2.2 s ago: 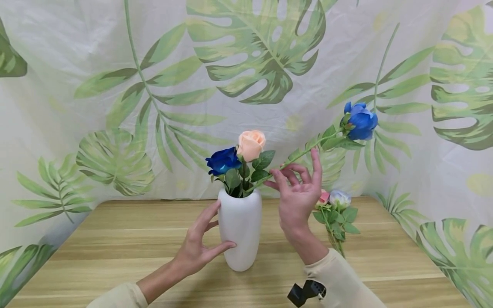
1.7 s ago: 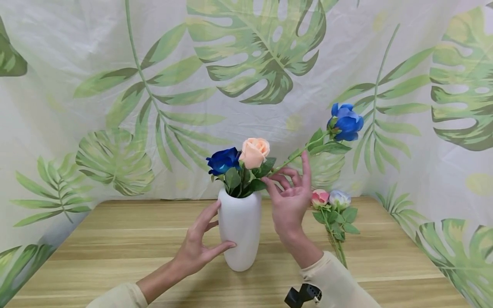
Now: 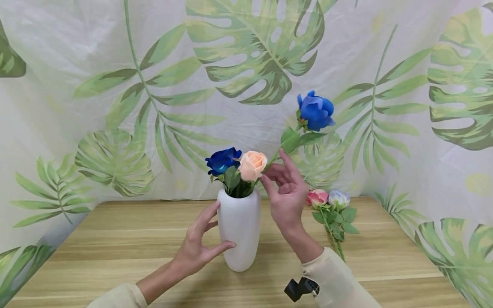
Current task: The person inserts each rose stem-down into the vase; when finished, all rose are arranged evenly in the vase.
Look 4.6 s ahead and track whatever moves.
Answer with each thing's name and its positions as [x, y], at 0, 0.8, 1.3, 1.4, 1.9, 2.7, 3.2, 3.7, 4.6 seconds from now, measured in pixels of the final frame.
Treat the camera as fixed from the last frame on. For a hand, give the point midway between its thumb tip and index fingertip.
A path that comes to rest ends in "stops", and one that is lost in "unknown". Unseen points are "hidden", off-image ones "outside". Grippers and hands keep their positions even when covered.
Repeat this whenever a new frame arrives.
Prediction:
bright blue rose: [315, 112] [288, 116] [290, 116] [288, 117] [294, 125] [275, 123] [265, 130] [259, 133] [244, 141]
right hand: [260, 163] [255, 172] [262, 164] [263, 163] [258, 165] [247, 169] [252, 170] [249, 170] [243, 180]

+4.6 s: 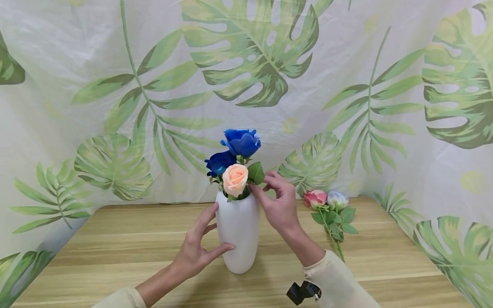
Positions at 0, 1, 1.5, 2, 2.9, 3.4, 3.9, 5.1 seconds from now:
pink rose: [315, 199] [315, 199] [315, 199] [316, 199] [311, 197] [308, 183] [291, 176] [303, 148]
right hand: [241, 182] [283, 197] [314, 229] [322, 247] [319, 242] [317, 238] [310, 231] [298, 214]

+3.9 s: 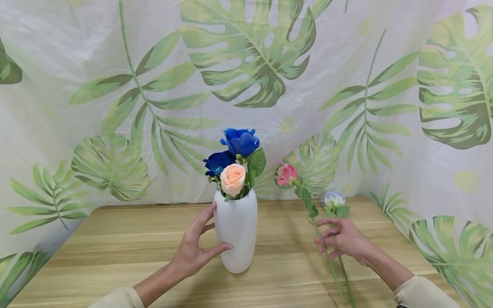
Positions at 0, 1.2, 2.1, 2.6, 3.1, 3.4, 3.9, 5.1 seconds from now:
pink rose: [288, 176] [300, 148] [298, 145] [327, 130] [350, 119] [360, 109] [369, 96] [356, 86]
right hand: [308, 231] [295, 214] [293, 210] [295, 190] [291, 177] [291, 168] [285, 158] [266, 160]

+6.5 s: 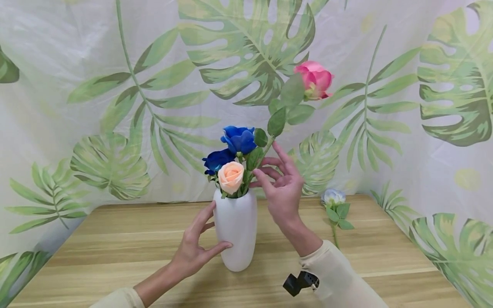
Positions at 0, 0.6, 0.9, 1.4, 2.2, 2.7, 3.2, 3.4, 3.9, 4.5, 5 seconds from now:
pink rose: [313, 81] [288, 89] [286, 91] [287, 99] [272, 109] [277, 112] [267, 113] [263, 114] [250, 117] [243, 132] [253, 133]
right hand: [254, 158] [250, 161] [250, 160] [247, 161] [242, 168] [245, 159] [242, 160] [239, 160] [235, 164] [236, 175] [237, 168]

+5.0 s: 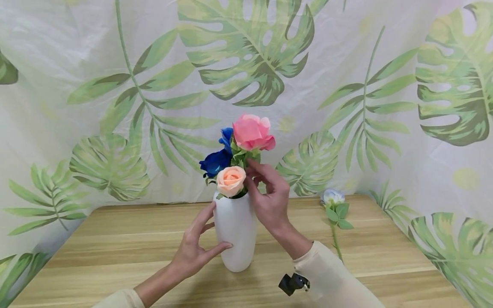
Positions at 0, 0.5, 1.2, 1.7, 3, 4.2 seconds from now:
pink rose: [253, 133] [247, 143] [248, 153] stops
pale lavender-white rose: [332, 198] [332, 198] [332, 198] [332, 198] [331, 199] [294, 158]
right hand: [237, 169] [239, 180] [245, 185] [282, 200] [321, 242] [298, 214]

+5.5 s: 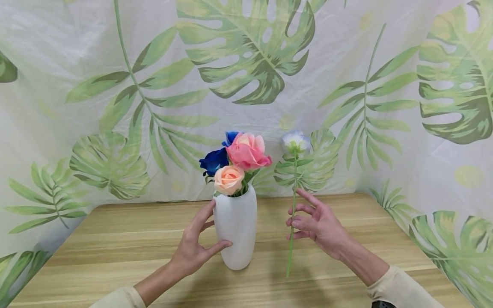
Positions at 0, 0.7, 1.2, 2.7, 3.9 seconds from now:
pale lavender-white rose: [296, 143] [314, 122] [319, 113] [383, 87] [337, 84]
right hand: [284, 203] [287, 186] [283, 179] [276, 153] [255, 157]

